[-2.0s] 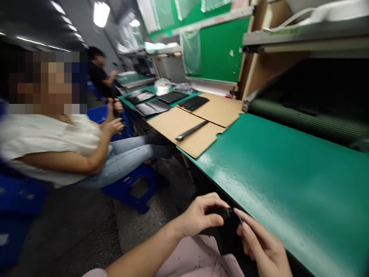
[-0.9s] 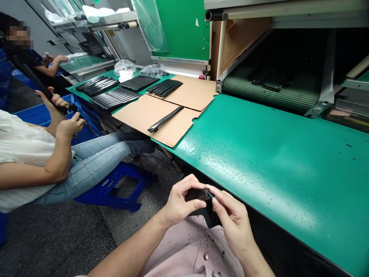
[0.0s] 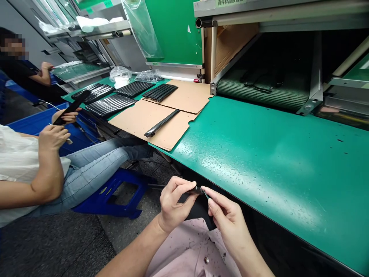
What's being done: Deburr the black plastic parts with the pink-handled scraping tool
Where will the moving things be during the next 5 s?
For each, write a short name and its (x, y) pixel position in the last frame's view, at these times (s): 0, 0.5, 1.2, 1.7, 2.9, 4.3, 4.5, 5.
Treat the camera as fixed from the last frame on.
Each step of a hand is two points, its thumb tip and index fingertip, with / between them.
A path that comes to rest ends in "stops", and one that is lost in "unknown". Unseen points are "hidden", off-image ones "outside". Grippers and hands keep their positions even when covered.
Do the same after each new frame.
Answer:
long black plastic part: (180, 189) (193, 166) (198, 147) (204, 151) (201, 159) (203, 161) (213, 168) (201, 159)
pink-handled scraping tool: (210, 200) (233, 193) (231, 184) (227, 191) (224, 193) (225, 195) (237, 182) (209, 223)
left hand: (194, 191)/(197, 185) (211, 177)/(223, 170) (203, 134)/(204, 137) (215, 144)/(209, 143) (204, 148)/(208, 147) (207, 149)/(211, 166) (216, 157)/(217, 173) (205, 148)/(208, 164)
right hand: (209, 200)/(202, 187) (218, 183)/(216, 176) (218, 182)/(217, 174) (210, 192)/(218, 190) (202, 206)/(220, 200) (218, 196)/(217, 189) (227, 186)/(229, 179) (204, 216)/(218, 239)

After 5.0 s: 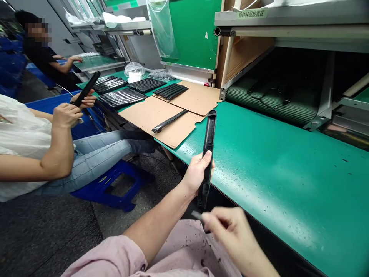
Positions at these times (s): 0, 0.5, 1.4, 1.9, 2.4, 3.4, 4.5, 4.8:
long black plastic part: (207, 159) (204, 159) (212, 168) (213, 176) (203, 167) (183, 166) (191, 156) (194, 163)
pink-handled scraping tool: (209, 222) (222, 198) (227, 205) (244, 207) (231, 201) (251, 171) (213, 197) (220, 195)
left hand: (213, 149)/(213, 165) (202, 146)/(219, 149) (209, 152)/(223, 162) (210, 157)/(222, 166) (209, 151)/(209, 160) (214, 164)/(210, 168) (194, 144)/(200, 151) (190, 144)/(200, 152)
right hand: (205, 215)/(215, 238) (222, 199)/(215, 201) (217, 201)/(220, 206) (234, 205)/(228, 203) (230, 202)/(225, 192) (235, 167)/(235, 165) (198, 197)/(207, 206) (206, 192)/(211, 201)

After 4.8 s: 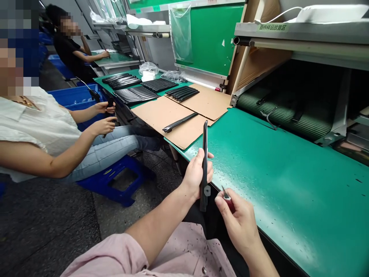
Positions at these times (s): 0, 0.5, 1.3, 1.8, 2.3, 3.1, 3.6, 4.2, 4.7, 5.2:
long black plastic part: (205, 166) (214, 167) (217, 172) (224, 192) (210, 188) (207, 190) (209, 184) (206, 164) (203, 158) (214, 168)
pink-handled scraping tool: (229, 202) (231, 201) (237, 203) (280, 161) (251, 194) (244, 198) (229, 200) (216, 211) (217, 208) (240, 186)
left hand: (203, 147)/(212, 157) (213, 154)/(219, 168) (219, 153)/(222, 169) (230, 175)/(229, 194) (211, 191)/(210, 193) (212, 190)/(205, 193) (211, 190)/(211, 190) (208, 148)/(214, 152) (201, 142)/(209, 149) (214, 152)/(219, 162)
right hand: (216, 197)/(219, 206) (207, 205)/(219, 203) (230, 199)/(229, 190) (273, 154)/(270, 150) (237, 192)/(234, 182) (229, 198)/(237, 203) (219, 187)/(224, 195) (200, 204)/(206, 202) (212, 212)/(206, 207) (230, 182)/(229, 176)

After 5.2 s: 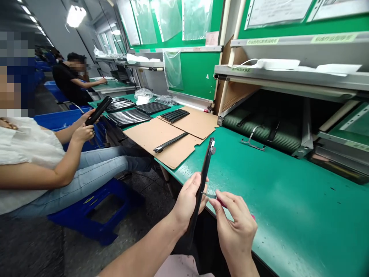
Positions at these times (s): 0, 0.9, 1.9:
long black plastic part: (202, 186) (212, 202) (170, 153)
pink-handled scraping tool: (226, 203) (265, 189) (219, 209)
left hand: (201, 170)/(206, 180) (227, 203)/(222, 202) (181, 174)/(188, 161)
right hand: (216, 200)/(215, 193) (257, 181)/(251, 177) (201, 202)/(200, 202)

